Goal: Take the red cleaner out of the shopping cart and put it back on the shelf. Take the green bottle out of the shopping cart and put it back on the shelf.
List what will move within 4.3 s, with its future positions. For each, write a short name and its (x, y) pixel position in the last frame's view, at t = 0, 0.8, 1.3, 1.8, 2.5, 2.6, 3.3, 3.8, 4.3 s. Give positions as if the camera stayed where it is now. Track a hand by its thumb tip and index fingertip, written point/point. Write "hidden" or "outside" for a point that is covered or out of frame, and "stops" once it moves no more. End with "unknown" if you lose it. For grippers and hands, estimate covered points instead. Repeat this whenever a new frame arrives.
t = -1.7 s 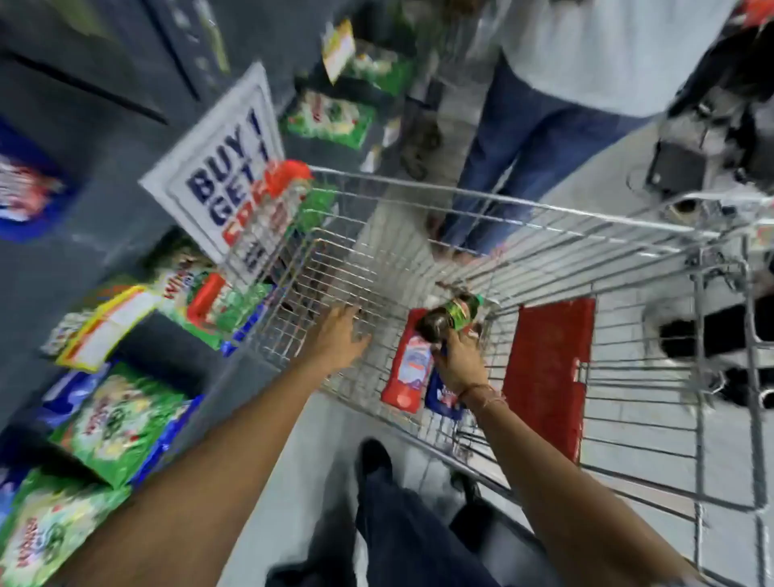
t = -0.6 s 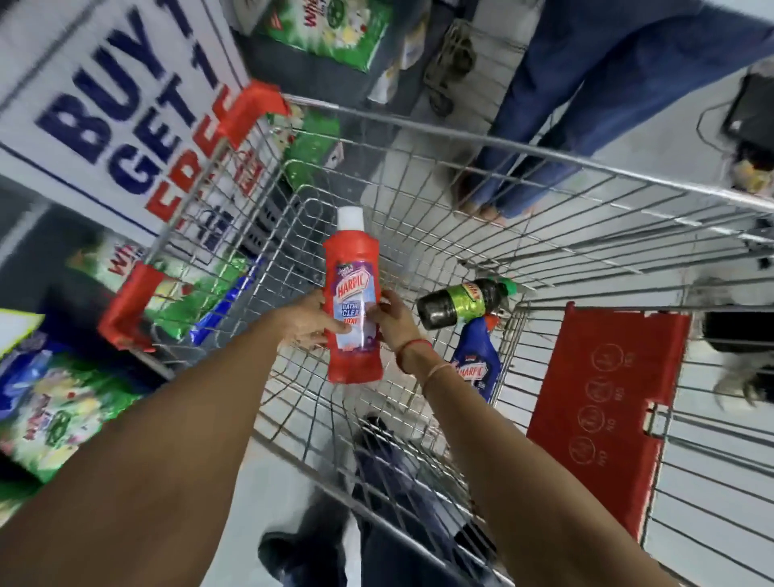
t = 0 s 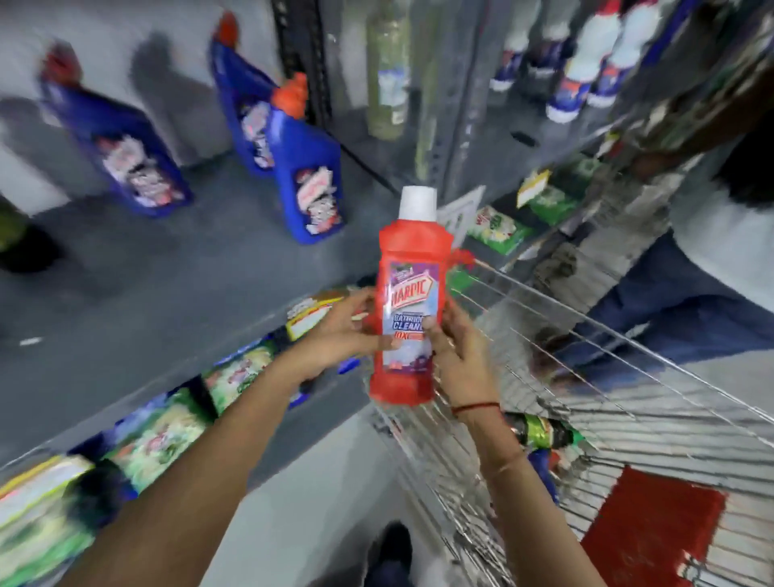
red Harpic cleaner bottle: (410, 303) outside outside outside hidden hidden hidden hidden hidden
dark Sunny bottle with green cap: (541, 431) (541, 431) (541, 431) (541, 431) (541, 431) (541, 431) (541, 426) (536, 429) (488, 371)
left hand: (396, 349)/(399, 303) outside outside outside (292, 356)/(284, 328) (378, 356)/(373, 331) (518, 432)/(518, 396) (513, 435)/(512, 406) (458, 386)/(465, 376)
right hand: (425, 322)/(427, 298) outside outside outside (370, 360)/(379, 335) (451, 374)/(460, 355) (530, 442)/(534, 447) (520, 414)/(518, 433) (481, 380)/(493, 384)

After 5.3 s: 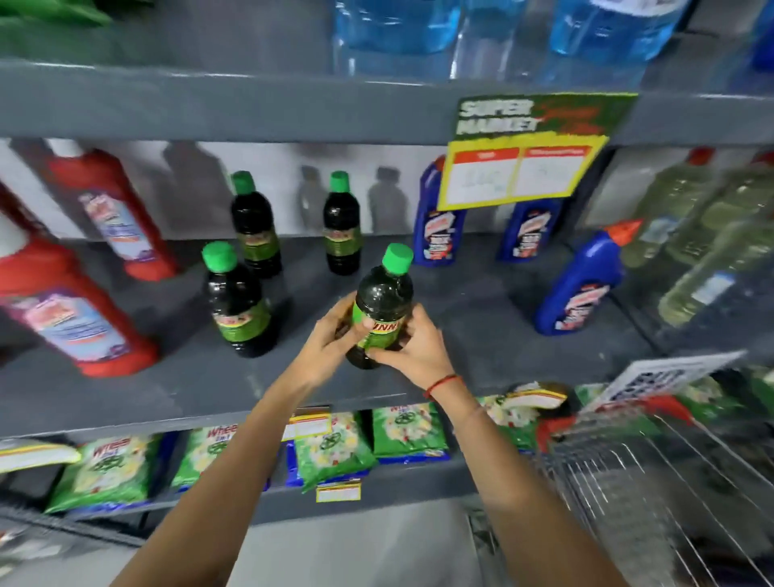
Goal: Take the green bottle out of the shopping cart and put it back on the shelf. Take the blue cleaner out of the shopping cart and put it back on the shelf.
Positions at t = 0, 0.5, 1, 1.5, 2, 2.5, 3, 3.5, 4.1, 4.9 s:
dark Sunny bottle with green cap: (381, 310) (330, 300) stops
blue Harpic cleaner bottle: outside outside outside outside outside outside outside (711, 517) (497, 299) (461, 296)
left hand: (378, 318)/(375, 296) (319, 319)/(320, 292) (429, 391)/(437, 389) outside/(675, 585) outside outside outside (686, 534)/(686, 519) (481, 346)/(479, 320) (454, 348)/(440, 330)
right hand: (364, 355)/(387, 312) (322, 342)/(343, 295) (516, 406)/(523, 389) outside outside outside outside (750, 529)/(738, 520) (530, 313)/(530, 288) (470, 347)/(476, 321)

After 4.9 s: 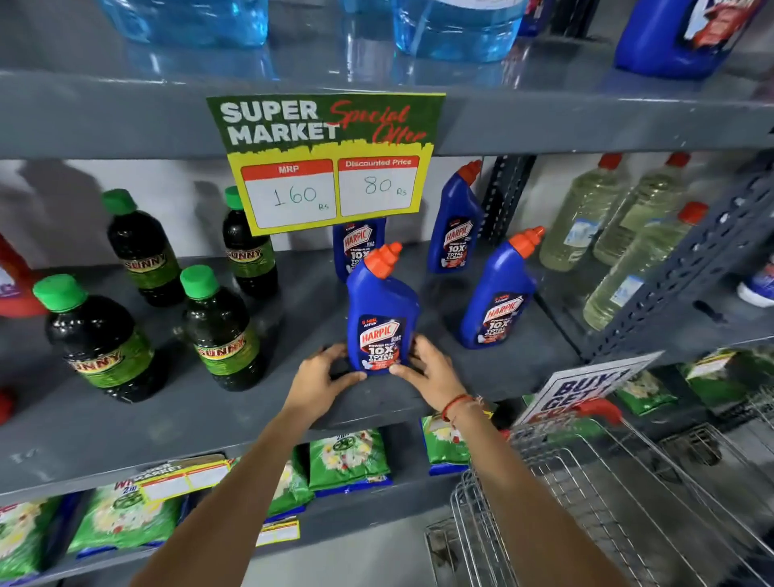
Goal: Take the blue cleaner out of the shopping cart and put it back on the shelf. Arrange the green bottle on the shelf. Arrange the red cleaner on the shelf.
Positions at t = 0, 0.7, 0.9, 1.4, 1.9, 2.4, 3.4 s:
dark Sunny bottle with green cap: (220, 332) (220, 332) (220, 332) (220, 332) (237, 325) (236, 327) (216, 332)
left hand: (370, 374)/(359, 353) (365, 361)/(353, 338) (364, 364)/(352, 338) (229, 403)/(203, 379) (243, 385)/(235, 348) (238, 393)/(226, 351) outside
right hand: (391, 369)/(398, 340) (385, 362)/(395, 330) (385, 364)/(397, 330) (271, 394)/(292, 361) (254, 375)/(279, 337) (263, 380)/(283, 349) outside

